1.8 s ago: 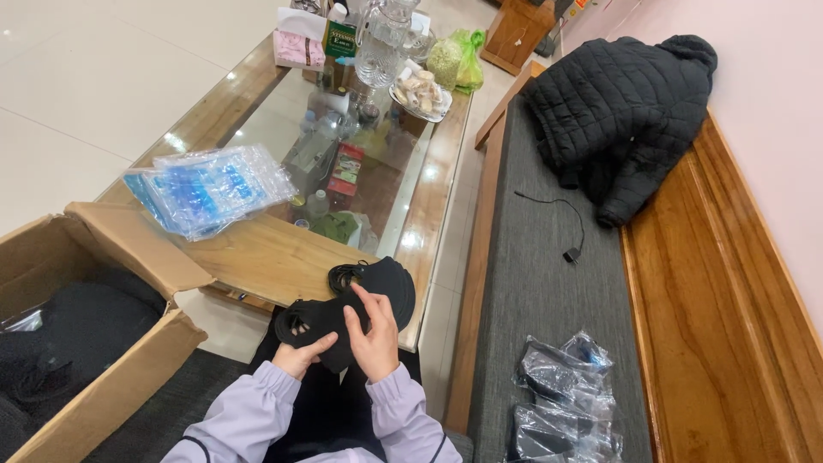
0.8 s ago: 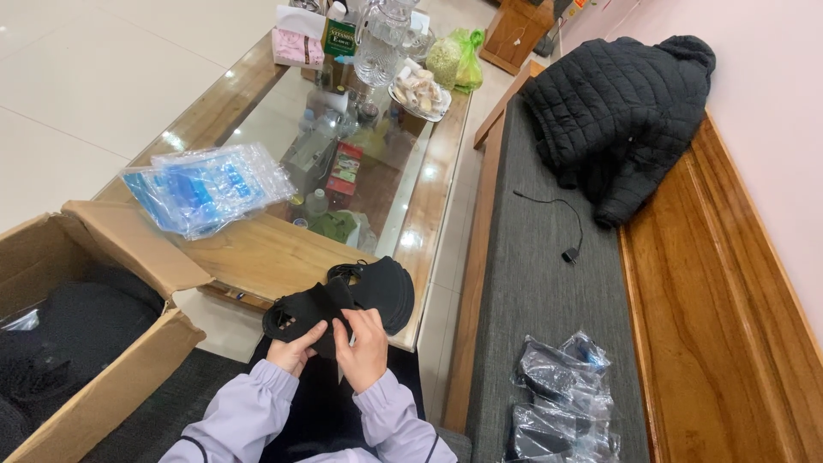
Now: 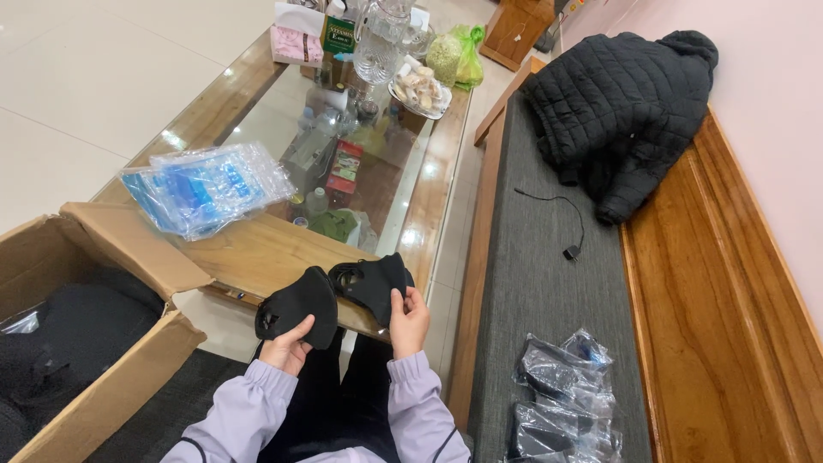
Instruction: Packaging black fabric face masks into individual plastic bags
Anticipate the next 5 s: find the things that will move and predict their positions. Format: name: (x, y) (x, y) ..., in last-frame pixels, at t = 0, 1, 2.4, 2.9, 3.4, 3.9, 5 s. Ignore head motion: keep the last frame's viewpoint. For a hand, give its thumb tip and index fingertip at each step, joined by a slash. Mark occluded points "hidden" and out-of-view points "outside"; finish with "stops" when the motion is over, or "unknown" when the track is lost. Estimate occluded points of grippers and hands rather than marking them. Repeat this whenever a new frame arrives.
bunch of black face masks: (301, 309) (315, 318) (321, 324) (306, 320) (306, 320) (303, 310) (315, 320)
black fabric face mask: hidden hidden hidden (318, 312) (320, 308) (375, 283) (382, 287)
left hand: (312, 320)/(309, 308) (325, 327)/(318, 304) (332, 336)/(331, 314) (326, 328)/(322, 310) (328, 329)/(321, 308) (316, 320)/(312, 306) (326, 328)/(320, 307)
right hand: (396, 290)/(396, 292) (341, 312)/(354, 288) (344, 309)/(351, 282) (337, 315)/(342, 307) (346, 313)/(346, 305) (392, 292)/(397, 288) (364, 298)/(373, 279)

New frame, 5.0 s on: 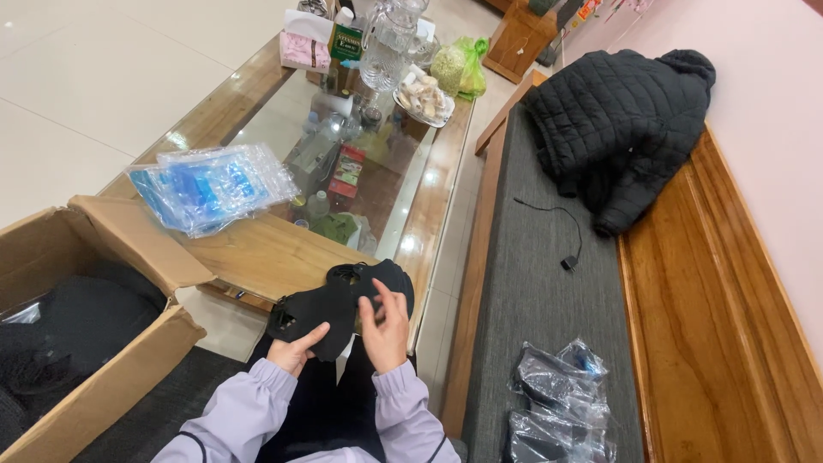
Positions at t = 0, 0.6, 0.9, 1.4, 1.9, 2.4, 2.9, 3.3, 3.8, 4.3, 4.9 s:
bunch of black face masks: (315, 320) (315, 326) (303, 322) (298, 318) (300, 323) (302, 308) (303, 308) (306, 310) (315, 314) (320, 326) (313, 325)
black fabric face mask: hidden hidden (320, 313) (329, 300) (334, 297) (379, 289) stops
left hand: (326, 328)/(320, 308) (332, 334)/(326, 318) (327, 329)/(321, 312) (326, 331)/(319, 311) (322, 327)/(317, 312) (319, 321)/(307, 305) (318, 320)/(307, 302) (318, 322)/(307, 305) (330, 326)/(318, 305) (344, 333)/(332, 323) (335, 332)/(330, 319)
right hand: (365, 300)/(374, 281) (344, 310)/(344, 292) (336, 318)/(341, 307) (336, 322)/(338, 311) (365, 304)/(367, 298) (387, 300)/(398, 292) (387, 301)/(402, 288) (386, 302)/(403, 287) (362, 305)/(376, 285) (346, 314)/(358, 284) (342, 316)/(346, 308)

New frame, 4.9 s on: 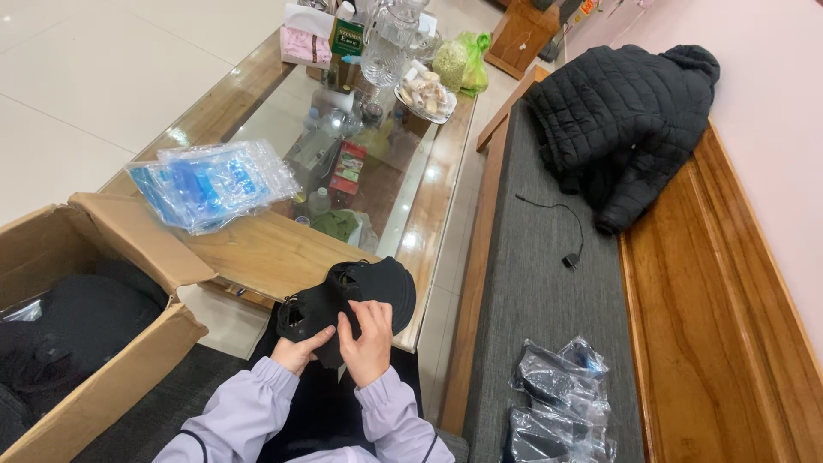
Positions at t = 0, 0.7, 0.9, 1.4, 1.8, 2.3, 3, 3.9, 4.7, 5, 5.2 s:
black fabric face mask: (324, 313) (322, 307) (322, 306) (324, 305) (332, 296) (379, 286) stops
left hand: (336, 329)/(331, 316) (331, 327)/(327, 312) (331, 326)/(329, 314) (331, 326)/(328, 311) (332, 327)/(329, 311) (327, 317)/(322, 304) (329, 314)/(324, 304) (332, 312)/(327, 306) (329, 319)/(328, 305) (326, 323)/(323, 307) (336, 329)/(327, 311)
right hand: (343, 313)/(347, 305) (341, 312)/(345, 303) (341, 313)/(346, 302) (348, 310)/(348, 302) (351, 310)/(351, 302) (394, 295)/(403, 290) (392, 297)/(410, 284) (355, 306)/(360, 288) (341, 312)/(345, 305) (338, 316)/(340, 307) (346, 312)/(347, 305)

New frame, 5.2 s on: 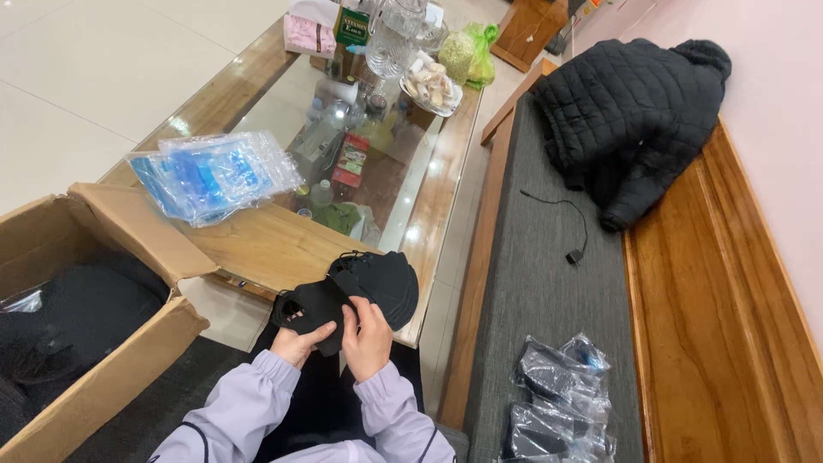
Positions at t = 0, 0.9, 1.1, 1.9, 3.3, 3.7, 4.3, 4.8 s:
bunch of black face masks: (306, 318) (299, 299) (301, 301) (315, 315) (303, 318) (304, 303) (311, 306) (318, 322)
black fabric face mask: (323, 307) (379, 285) (379, 285) (387, 281) (387, 281) hidden hidden hidden
black fabric face mask: hidden hidden hidden hidden (333, 300) (381, 284) stops
left hand: (337, 324)/(328, 306) (314, 312)/(302, 297) (316, 312)/(303, 296) (336, 321)/(326, 302) (336, 319)/(325, 306) (322, 312)/(310, 295) (330, 315)/(318, 297) (344, 330)/(336, 310)
right hand: (347, 308)/(348, 301) (399, 290)/(402, 292) (400, 292)/(409, 291) (343, 311)/(356, 284) (362, 297)/(363, 291) (392, 293)/(402, 286) (380, 293)/(392, 278) (347, 307)/(350, 284)

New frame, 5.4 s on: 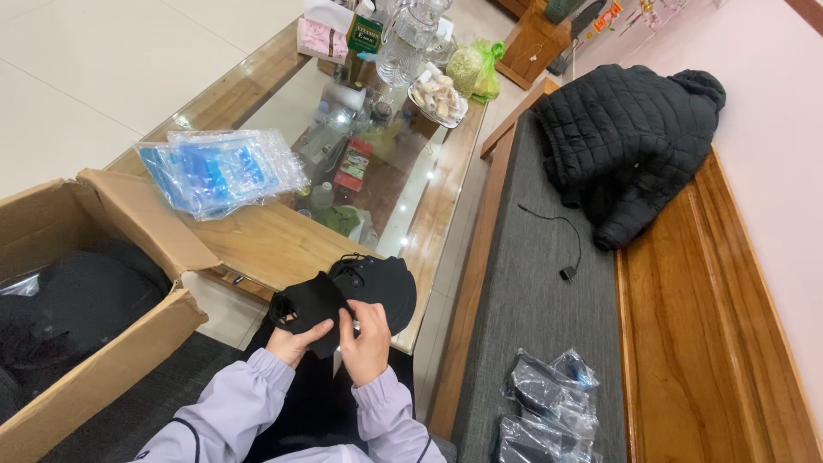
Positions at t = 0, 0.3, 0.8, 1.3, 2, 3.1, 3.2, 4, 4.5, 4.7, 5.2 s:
bunch of black face masks: (302, 314) (306, 317) (310, 309) (313, 305) (324, 321) (309, 314) (309, 315) (302, 297) stops
black fabric face mask: (318, 304) (327, 302) (372, 281) (383, 286) (388, 286) (388, 286) (388, 286) hidden hidden hidden hidden
black fabric face mask: hidden hidden hidden hidden hidden (321, 305) (329, 300) (377, 284) stops
left hand: (329, 324)/(324, 302) (331, 327)/(326, 307) (334, 316)/(322, 303) (331, 316)/(319, 303) (342, 332)/(336, 327) (327, 321)/(324, 307) (329, 324)/(327, 306) (317, 311)/(318, 300) (319, 310)/(322, 305) (318, 310)/(320, 303) (326, 304)/(310, 302)
right hand: (345, 310)/(346, 306) (355, 308)/(354, 301) (390, 293)/(391, 288) (394, 297)/(416, 285) (350, 305)/(359, 278) (344, 312)/(345, 305) (351, 307)/(352, 303) (391, 294)/(403, 283) (394, 292)/(405, 281) (395, 292)/(406, 281) (392, 292)/(399, 287)

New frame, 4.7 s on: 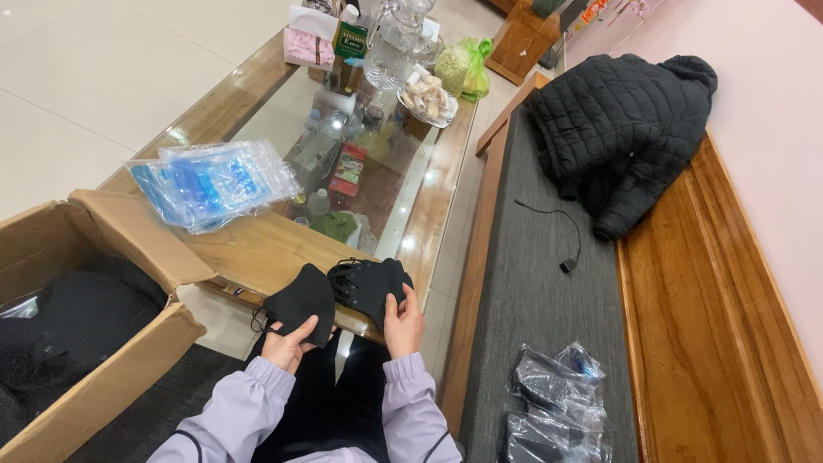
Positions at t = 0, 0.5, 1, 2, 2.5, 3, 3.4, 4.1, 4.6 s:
bunch of black face masks: (301, 306) (301, 301) (306, 306) (313, 321) (301, 313) (300, 304) (301, 304) (306, 304) (315, 307)
black fabric face mask: hidden hidden hidden (324, 317) (315, 305) (375, 282) (378, 288) stops
left hand: (316, 318)/(317, 311) (323, 312)/(308, 310) (324, 312)/(311, 313) (334, 329)/(328, 320) (329, 327)/(322, 316) (317, 318)/(311, 318) (317, 314)/(307, 317) (319, 318)/(313, 316) (328, 320)/(316, 324)
right hand: (392, 295)/(402, 285) (389, 296)/(396, 291) (394, 300)/(408, 294) (344, 315)/(347, 305) (343, 320)/(341, 313) (386, 303)/(392, 297) (393, 307)/(405, 293) (390, 306)/(397, 291) (392, 306)/(398, 291)

